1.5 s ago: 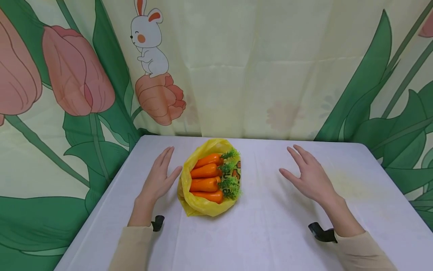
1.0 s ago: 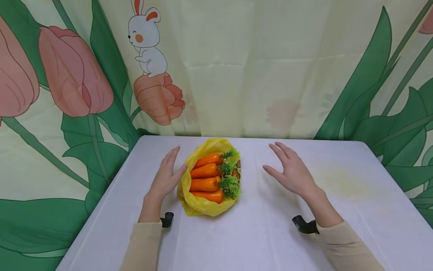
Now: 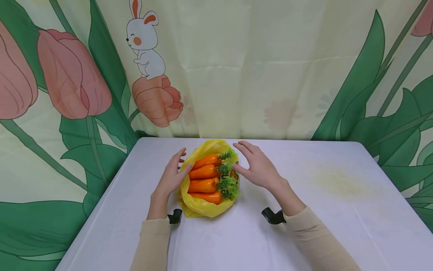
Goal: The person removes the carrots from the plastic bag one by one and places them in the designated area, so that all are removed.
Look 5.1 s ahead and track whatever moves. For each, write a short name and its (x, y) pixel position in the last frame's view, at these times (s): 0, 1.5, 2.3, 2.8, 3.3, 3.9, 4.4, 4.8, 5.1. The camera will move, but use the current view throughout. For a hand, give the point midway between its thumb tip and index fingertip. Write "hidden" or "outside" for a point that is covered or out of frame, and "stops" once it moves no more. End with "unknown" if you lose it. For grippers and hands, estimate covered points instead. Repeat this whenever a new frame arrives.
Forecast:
orange carrot with green top: (205, 186) (205, 186) (203, 186) (205, 185) (213, 181) (238, 163) (256, 152) (261, 151) (261, 150)
right hand: (235, 156) (199, 183) (202, 189) (205, 186) (219, 180) (244, 165) (264, 153) (270, 151) (270, 150)

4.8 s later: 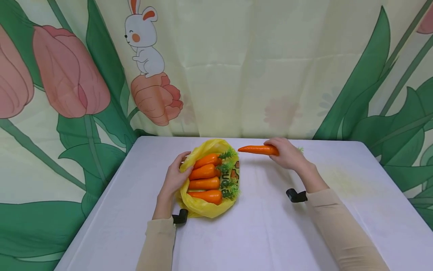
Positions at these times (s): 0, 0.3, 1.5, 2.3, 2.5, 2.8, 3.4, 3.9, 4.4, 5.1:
right hand: (271, 151) (271, 150) (269, 152) (269, 153) (269, 154) (270, 153) (268, 150) (261, 148) (248, 148) (226, 154)

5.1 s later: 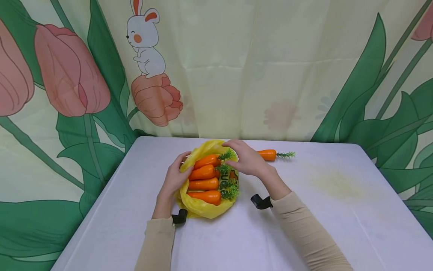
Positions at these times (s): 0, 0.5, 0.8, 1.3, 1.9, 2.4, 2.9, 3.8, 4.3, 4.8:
orange carrot with green top: (204, 172) (204, 172) (204, 172) (204, 172) (203, 174) (202, 175) (204, 173) (217, 167) (231, 163) (245, 161)
right hand: (226, 155) (213, 161) (208, 165) (204, 173) (202, 176) (202, 176) (204, 174) (222, 167) (238, 164) (252, 162)

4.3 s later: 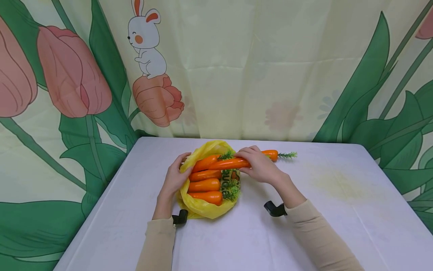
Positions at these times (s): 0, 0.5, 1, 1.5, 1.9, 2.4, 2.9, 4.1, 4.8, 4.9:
orange carrot with green top: (233, 163) (246, 161) (260, 162) (263, 164) (262, 168) (263, 170) (263, 168) stops
right hand: (239, 164) (253, 162) (266, 162) (269, 164) (270, 168) (272, 168) (273, 168) (263, 160) (236, 154) (233, 154)

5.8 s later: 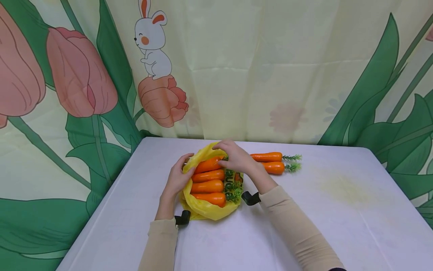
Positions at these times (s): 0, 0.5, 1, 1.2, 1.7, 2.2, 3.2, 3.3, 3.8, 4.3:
orange carrot with green top: (211, 164) (211, 164) (211, 164) (209, 165) (209, 165) (212, 164) (233, 162) (237, 162) (254, 166) (265, 171)
right hand: (217, 156) (210, 161) (210, 163) (210, 164) (211, 165) (215, 163) (241, 163) (245, 164) (259, 165) (273, 172)

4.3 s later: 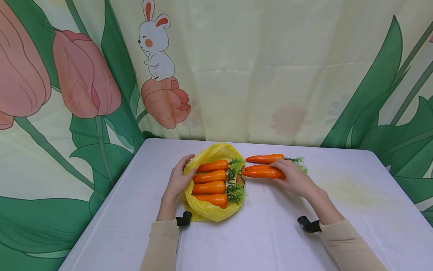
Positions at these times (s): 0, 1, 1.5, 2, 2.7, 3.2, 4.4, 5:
right hand: (275, 174) (276, 183) (280, 182) (281, 180) (268, 177) (250, 174) (213, 190) (210, 199)

